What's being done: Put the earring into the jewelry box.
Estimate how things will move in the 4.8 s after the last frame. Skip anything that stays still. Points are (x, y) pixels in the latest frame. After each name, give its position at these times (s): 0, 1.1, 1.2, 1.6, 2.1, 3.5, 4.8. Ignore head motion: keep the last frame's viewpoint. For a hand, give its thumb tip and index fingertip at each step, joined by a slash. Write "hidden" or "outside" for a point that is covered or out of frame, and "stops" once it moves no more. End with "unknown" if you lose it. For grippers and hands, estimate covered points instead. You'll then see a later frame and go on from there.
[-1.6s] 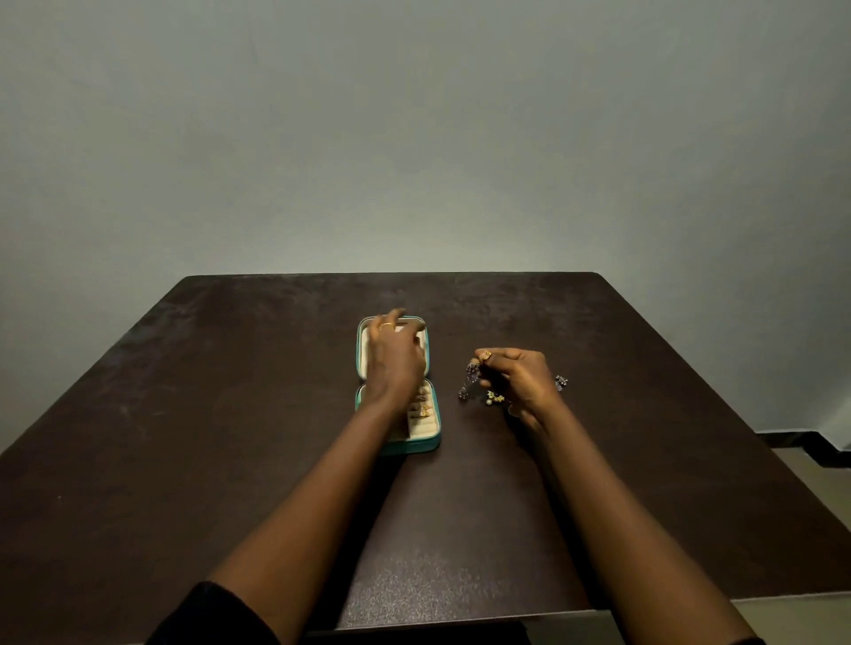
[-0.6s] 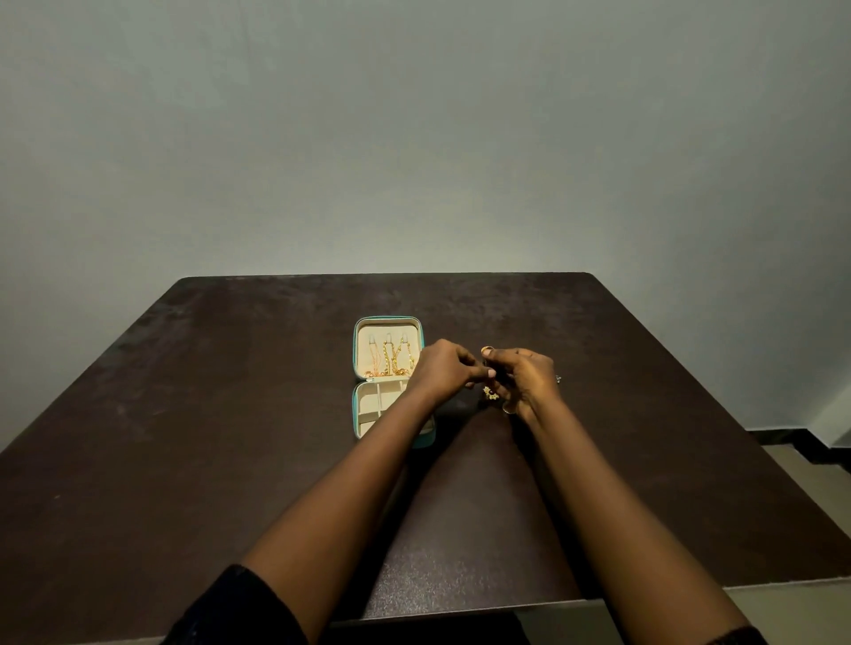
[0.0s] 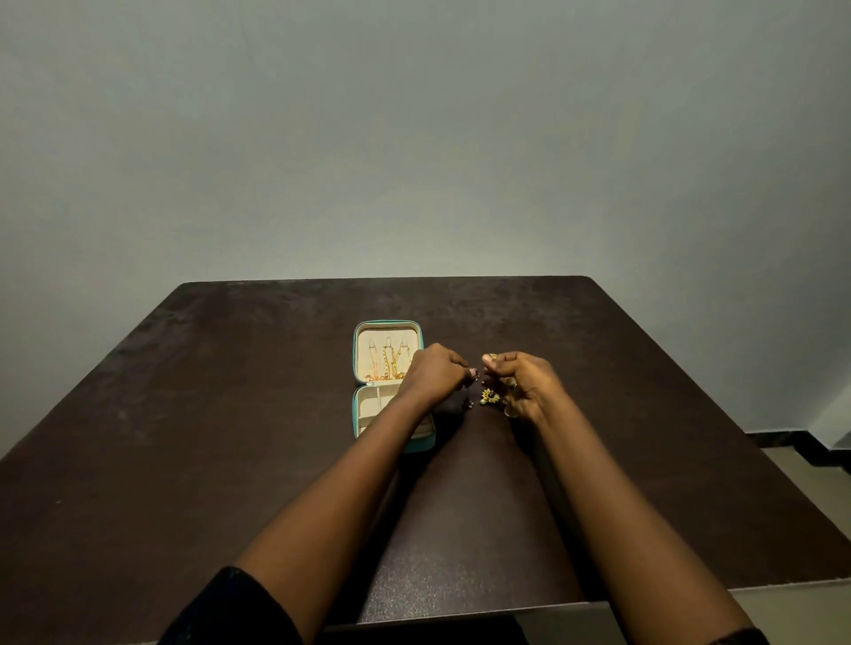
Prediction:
gold ring: (488, 360) (476, 371) (460, 372) (424, 399) (418, 415) stops
gold and green bell earring: hidden hidden hidden hidden (487, 381) (487, 381) (481, 363)
left hand: (471, 371)/(469, 377) (347, 332)/(335, 317) (337, 340)/(318, 329) (343, 362)/(339, 349) (351, 366)/(349, 347) stops
right hand: (480, 363)/(494, 363) (478, 372)/(471, 360) (463, 373)/(454, 369) (420, 400)/(420, 392) (416, 424)/(414, 413) (422, 421)/(421, 410) (482, 357)/(487, 366)

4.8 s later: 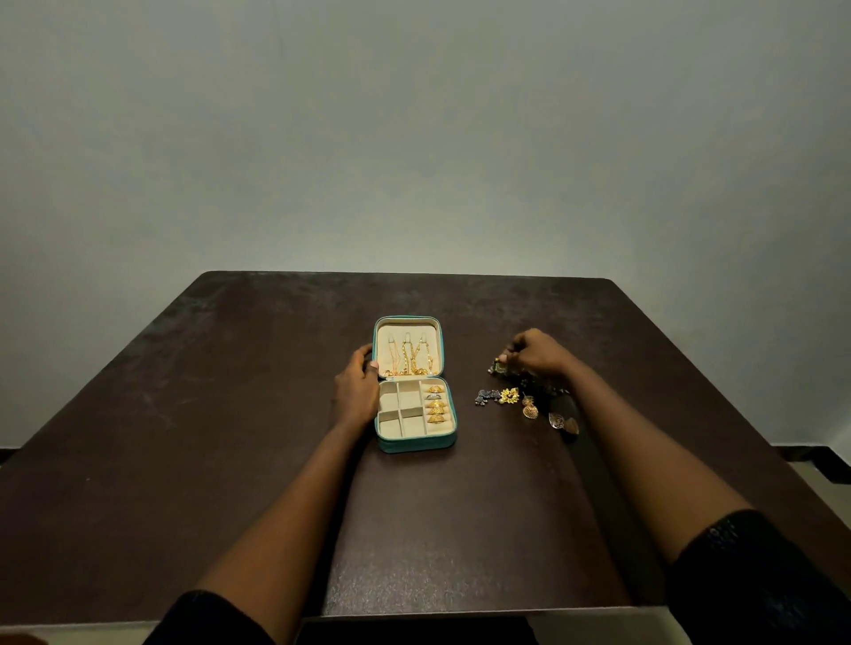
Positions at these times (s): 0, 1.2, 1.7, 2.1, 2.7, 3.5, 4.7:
gold and green bell earring: (508, 395) (508, 395) (508, 395) (508, 395) (512, 393) (518, 410) (518, 410)
gold and green bell earring: (501, 363) (485, 371) stops
right hand: (502, 358)/(506, 366) (554, 380)/(555, 374) (536, 385)/(540, 384) (547, 395)/(543, 390) (498, 400)/(495, 382) (516, 375)/(508, 367) (543, 413)/(543, 398)

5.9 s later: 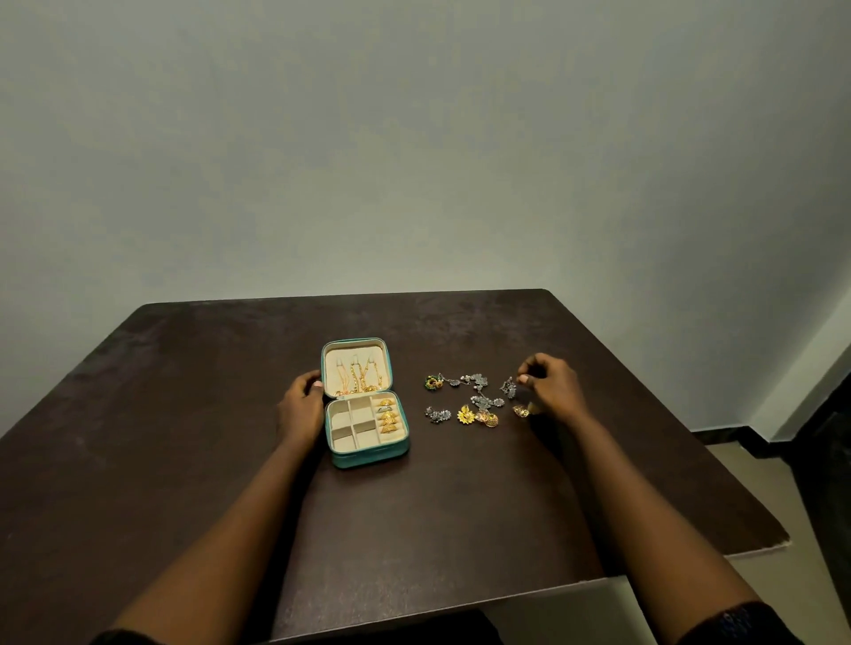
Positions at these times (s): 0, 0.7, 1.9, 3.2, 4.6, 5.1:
rose gold drop earring: (487, 419) (487, 419) (436, 379) (329, 387) (339, 410) (339, 414)
rose gold drop earring: (524, 410) (533, 413) (473, 403) (334, 385) (328, 399) (330, 399)
left hand: (318, 383)/(321, 372) (475, 390)/(484, 383) (435, 358)/(433, 372) (322, 360)/(337, 375) (328, 395)/(338, 390) (333, 397)/(329, 394)
right hand: (524, 376)/(520, 375) (516, 415)/(512, 398) (463, 390)/(462, 386) (361, 382)/(356, 377) (361, 390)/(354, 387) (363, 390)/(355, 388)

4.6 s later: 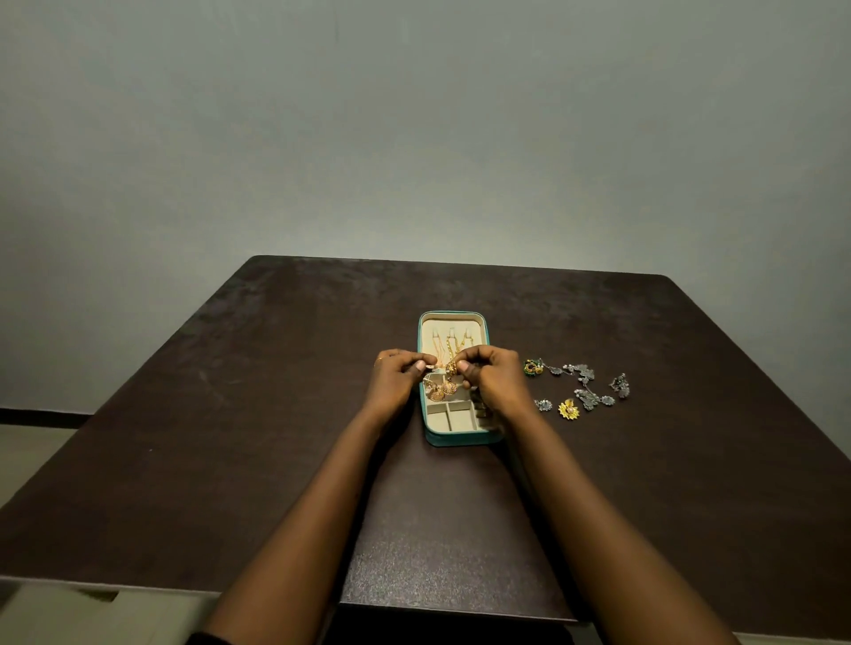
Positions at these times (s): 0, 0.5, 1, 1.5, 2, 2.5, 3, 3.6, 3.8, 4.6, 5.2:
rose gold drop earring: (451, 379) (450, 378) (445, 381) (437, 382) (435, 389) (437, 387) (434, 388) (437, 381) (440, 381) (433, 383) (432, 387)
left hand: (423, 365)/(433, 362) (429, 369)/(424, 364) (425, 362)/(432, 356) (416, 365)/(400, 343) (419, 371)/(404, 340) (424, 370)/(408, 339) (427, 376)/(411, 341) stops
right hand: (459, 366)/(454, 363) (462, 366)/(456, 364) (457, 369)/(448, 366) (445, 362)/(440, 363) (442, 368)/(439, 368) (448, 374)/(440, 370) (433, 388)/(428, 377) (446, 375)/(437, 370) (446, 377)/(434, 377) (433, 384)/(425, 376) (439, 374)/(429, 371)

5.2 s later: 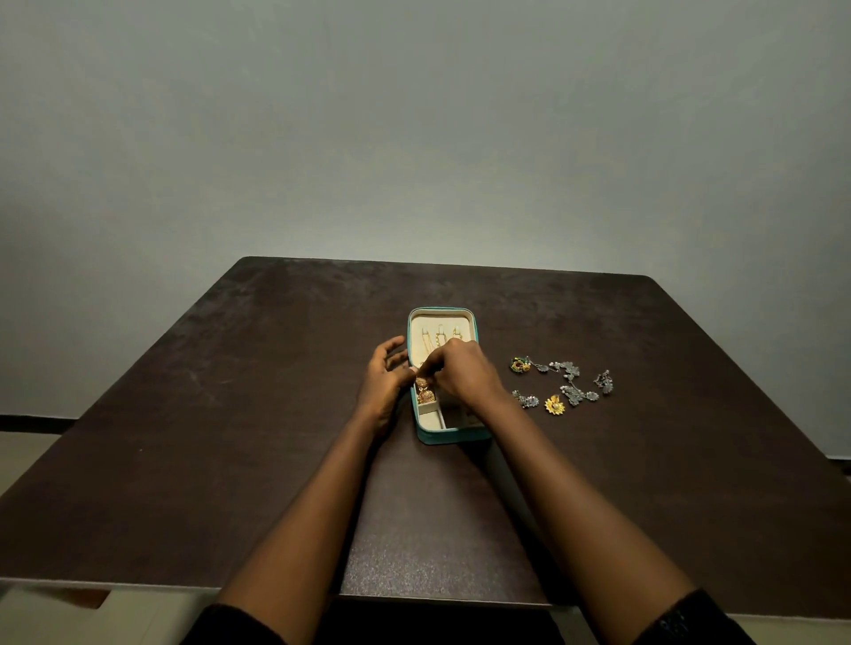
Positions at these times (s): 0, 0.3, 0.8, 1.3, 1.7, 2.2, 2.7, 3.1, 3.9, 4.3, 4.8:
gold and green bell earring: (555, 404) (555, 404) (555, 404) (555, 404) (555, 404) (558, 403) (562, 358) (586, 365) stops
gold and green bell earring: (520, 364) (520, 364) (520, 364) (520, 364) (520, 364) (520, 364) (526, 363) (526, 362) (540, 353) (522, 378) (522, 384)
left hand: (414, 374)/(405, 341) (415, 374)/(404, 340) (409, 371)/(403, 349) (429, 346)/(438, 319) (488, 359)/(499, 338) (511, 355)/(512, 347) (519, 360)/(514, 357) (521, 355)/(520, 354) (530, 353)/(545, 351) (525, 358)/(511, 364) (528, 376)/(517, 372)
right hand: (429, 372)/(418, 369) (433, 371)/(419, 370) (439, 381)/(429, 372) (521, 372)/(513, 362) (569, 402)/(563, 390) (559, 394)/(553, 391) (562, 355)/(574, 346) (583, 365)/(592, 351) stops

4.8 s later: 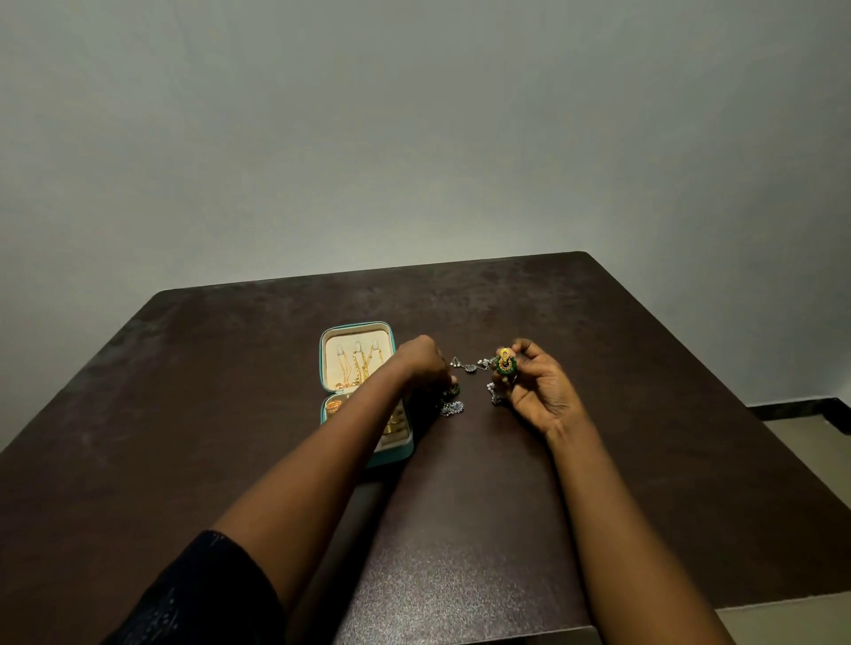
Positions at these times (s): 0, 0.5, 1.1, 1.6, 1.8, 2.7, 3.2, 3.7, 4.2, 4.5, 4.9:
gold and green bell earring: (505, 363) (508, 362) (504, 361) (460, 349) (428, 351) (363, 385) (365, 390) (372, 392) (366, 406) (366, 406) hidden
gold and green bell earring: (451, 388) (454, 393) (429, 368) (405, 344) (385, 350) (351, 385) (355, 387) (362, 392) (364, 402) (363, 409) hidden
left hand: (454, 379)/(445, 377) (453, 362)/(449, 365) (459, 365)/(460, 366) (397, 334)/(409, 328) (371, 351)/(384, 336) (338, 379)/(347, 371) (344, 385)/(344, 377) (358, 390)/(361, 379) (363, 397)/(363, 390) (360, 392)/(363, 387) (420, 370)/(423, 366)
right hand: (502, 358)/(513, 350) (505, 358)/(517, 349) (496, 350)/(512, 347) (460, 341)/(473, 334) (427, 346)/(440, 338) (369, 372)/(369, 367) (369, 390)/(366, 385) (378, 399)/(372, 389) (386, 398)/(382, 391) (387, 398)/(384, 389) (434, 382)/(435, 376)

